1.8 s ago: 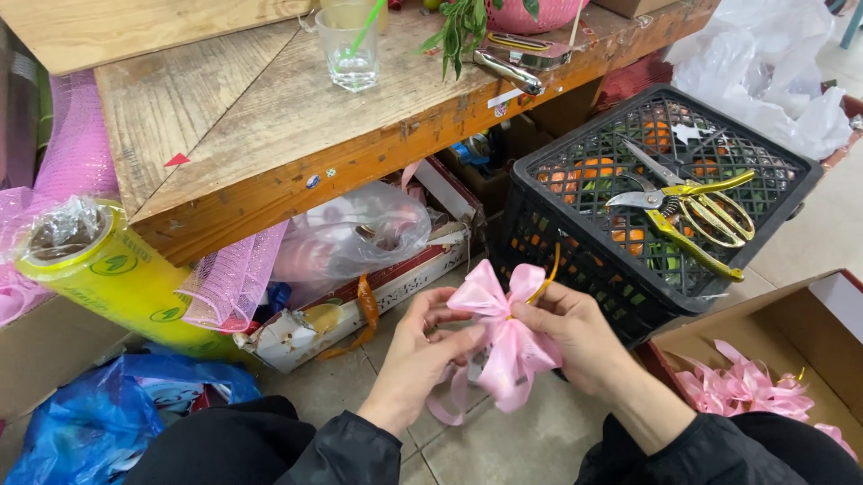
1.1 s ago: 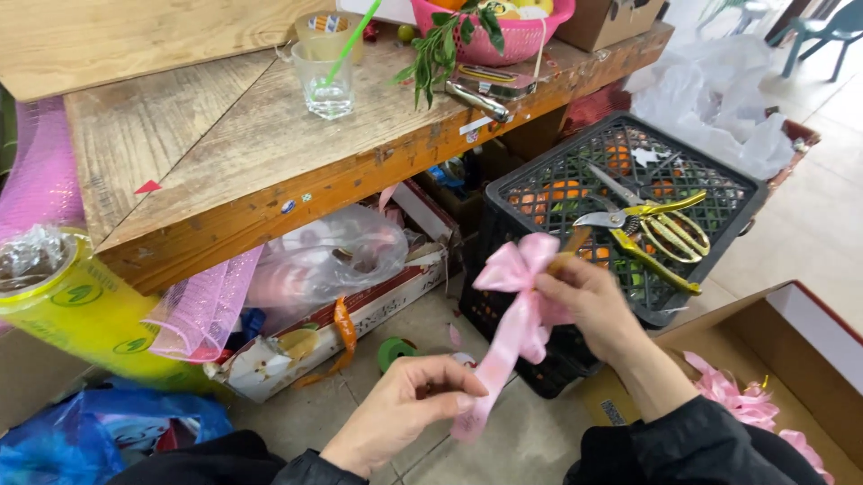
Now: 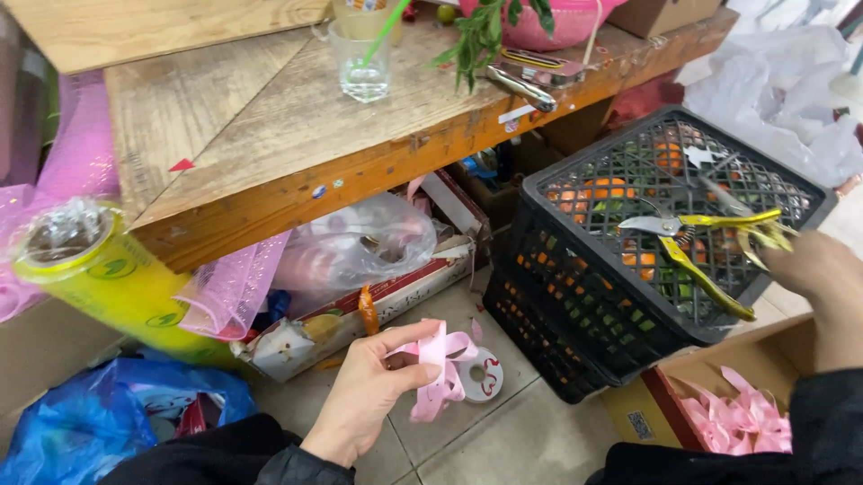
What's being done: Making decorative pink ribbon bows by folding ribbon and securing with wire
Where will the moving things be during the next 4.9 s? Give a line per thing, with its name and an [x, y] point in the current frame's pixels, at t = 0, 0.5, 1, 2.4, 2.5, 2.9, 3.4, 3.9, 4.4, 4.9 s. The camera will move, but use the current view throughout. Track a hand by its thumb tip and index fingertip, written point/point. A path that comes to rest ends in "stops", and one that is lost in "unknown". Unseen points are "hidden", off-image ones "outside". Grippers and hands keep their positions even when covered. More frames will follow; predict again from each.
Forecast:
pink ribbon bow with gold wire tie: [438, 366] [425, 370] [418, 339] [390, 300] [397, 301] [397, 315] [394, 317] stops
gold-handled scissors: [748, 222] [777, 288] [516, 410] [503, 412] [494, 409] [489, 398] [493, 408] stops
left hand: [438, 374]/[442, 325] [435, 353]/[431, 320] [431, 359]/[420, 294] [423, 350]/[403, 276] [433, 353]/[406, 277] [440, 357]/[413, 286] [447, 351]/[413, 287] [446, 354]/[412, 287] [441, 356]/[413, 289] [439, 357]/[415, 291]
right hand: [764, 248]/[792, 265] [720, 316]/[731, 278] [570, 447]/[519, 434] [558, 423]/[504, 427] [548, 423]/[481, 438] [535, 415]/[476, 438] [540, 427]/[482, 441] [526, 425]/[495, 455] [526, 421]/[492, 434] [515, 423]/[510, 461]

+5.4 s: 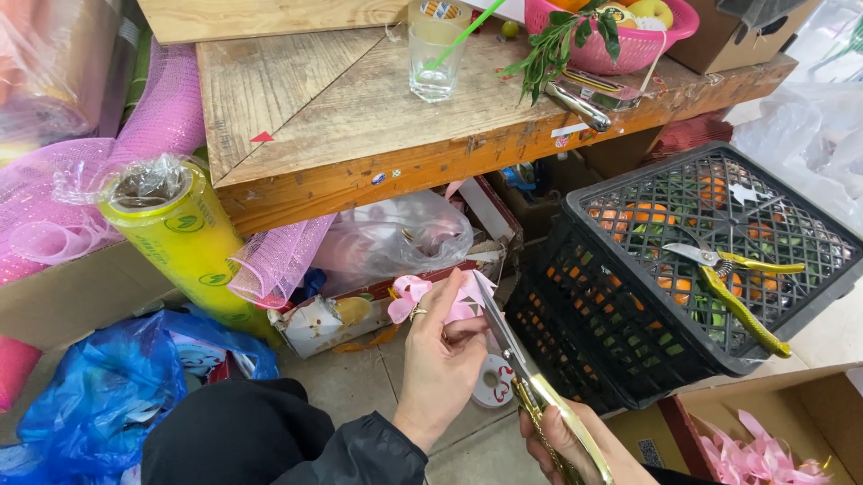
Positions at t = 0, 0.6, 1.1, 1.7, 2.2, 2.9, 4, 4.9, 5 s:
pink ribbon bow with gold wire tie: [436, 296] [433, 293] [434, 285] [502, 298] [572, 293] [544, 333] [551, 342] stops
gold-handled scissors: [526, 377] [526, 382] [686, 275] [748, 254] stops
left hand: [476, 337]/[460, 272] [472, 332]/[452, 269] [465, 311]/[436, 264] [511, 357]/[496, 286] [521, 346]/[510, 305] [522, 320]/[527, 320] [521, 353]/[525, 332] [500, 300]/[505, 318] [498, 297]/[511, 325]
right hand: [545, 409]/[520, 443] [566, 412]/[520, 410] [686, 310]/[690, 317] [615, 266]/[607, 300] [561, 326]/[548, 311] [560, 330]/[563, 339] [544, 356]/[540, 335] [548, 339]/[543, 331] [542, 345]/[537, 336]

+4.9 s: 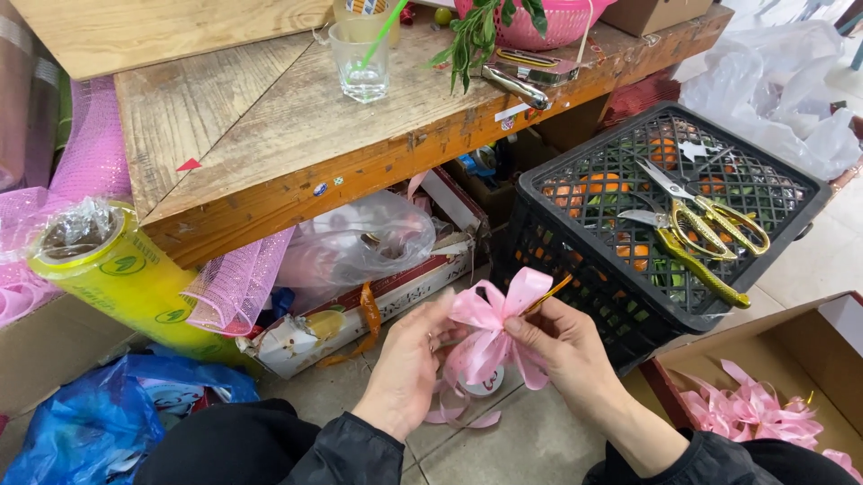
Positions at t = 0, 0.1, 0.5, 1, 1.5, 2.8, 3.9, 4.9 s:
pink ribbon bow with gold wire tie: [499, 326] [498, 331] [506, 313] [481, 332] [473, 342] [473, 339] [827, 404] [827, 404]
length of pink satin ribbon: [458, 415] [458, 415] [458, 415] [458, 415] [458, 415] [458, 415] [458, 415] [505, 257]
left hand: [451, 294]/[461, 310] [451, 291]/[470, 316] [478, 322]/[478, 322] [471, 320]/[437, 330] [445, 310]/[418, 287] [469, 346]/[472, 329] [427, 261]/[425, 255] [505, 250]/[513, 237]
right hand: [507, 324]/[504, 316] [503, 331]/[499, 322] [515, 302]/[516, 303] [486, 323]/[483, 322] [481, 339]/[476, 324] [483, 349]/[482, 331] [505, 408]/[504, 406] [527, 239]/[523, 235]

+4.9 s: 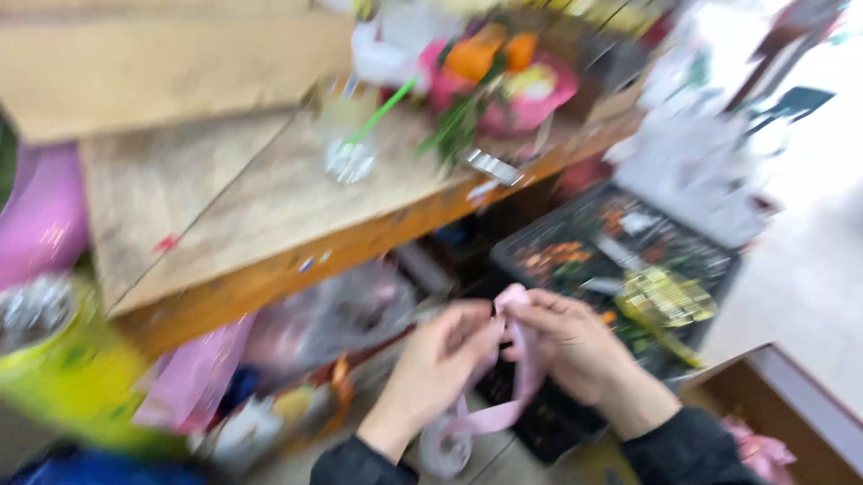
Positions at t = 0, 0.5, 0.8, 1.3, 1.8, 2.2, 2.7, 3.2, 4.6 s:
length of pink satin ribbon: [512, 344] [515, 345] [517, 347] [520, 349] [519, 345] [525, 355] [474, 352] [339, 326] [515, 363]

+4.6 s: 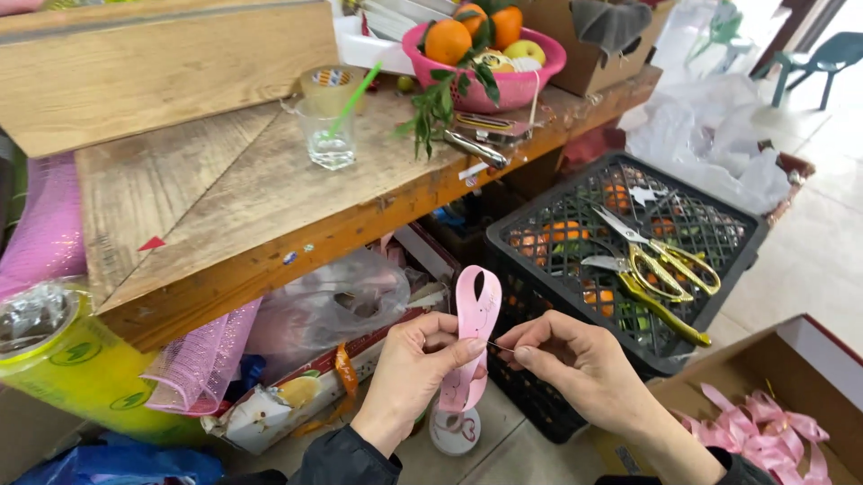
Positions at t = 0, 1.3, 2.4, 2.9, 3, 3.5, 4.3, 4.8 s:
length of pink satin ribbon: [472, 334] [476, 360] [472, 345] [488, 349] [491, 351] [485, 363] [663, 284] [455, 418]
left hand: [481, 341]/[480, 340] [486, 361]/[490, 361] [469, 343]/[463, 322] [479, 354]/[465, 324] [482, 358]/[468, 328] [490, 371]/[472, 336] outside/[473, 478] [420, 374]/[406, 327]
right hand: [519, 351]/[520, 360] [497, 369]/[496, 374] [510, 352]/[504, 355] [503, 352]/[483, 346] [503, 355]/[471, 346] [498, 363]/[492, 363] [689, 232]/[691, 229] unknown

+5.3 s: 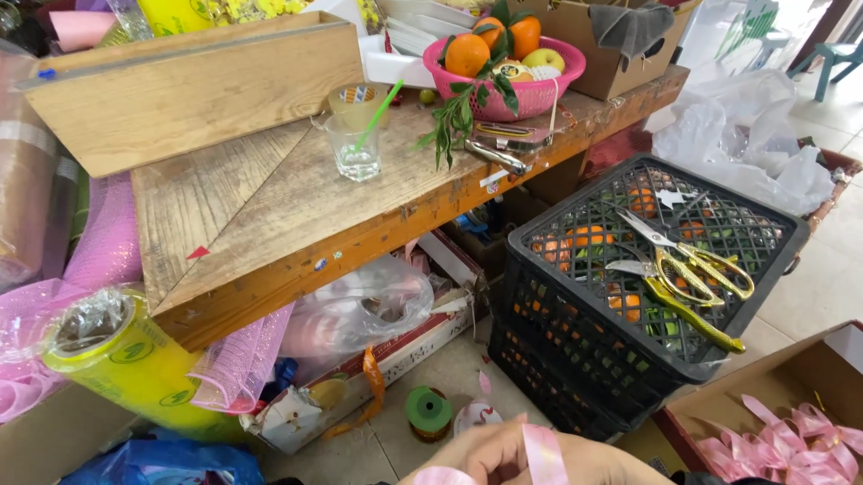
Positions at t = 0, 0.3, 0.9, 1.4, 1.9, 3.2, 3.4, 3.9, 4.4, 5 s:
length of pink satin ribbon: [537, 455] [480, 406] [499, 382] [499, 375] [497, 374] [546, 384] [551, 386] [536, 367] [519, 367] [517, 369]
thin metal pin: hidden hidden [490, 359] hidden hidden hidden [523, 409] [519, 377] hidden hidden
left hand: [527, 415]/[514, 441] [445, 341]/[462, 338] [467, 363]/[462, 335] [481, 381]/[481, 338] [482, 390]/[490, 338] [508, 394]/[495, 347] [497, 378]/[503, 382] [494, 387]/[495, 364] [498, 395]/[507, 357] [500, 397]/[506, 354]
right hand: [483, 481]/[486, 484] [504, 436]/[492, 432] [515, 364]/[506, 363] [517, 365]/[502, 367] [508, 370]/[501, 373] [539, 394]/[540, 397] [545, 402]/[540, 412] [539, 375]/[528, 377] [526, 374]/[518, 370] [518, 378]/[505, 356]

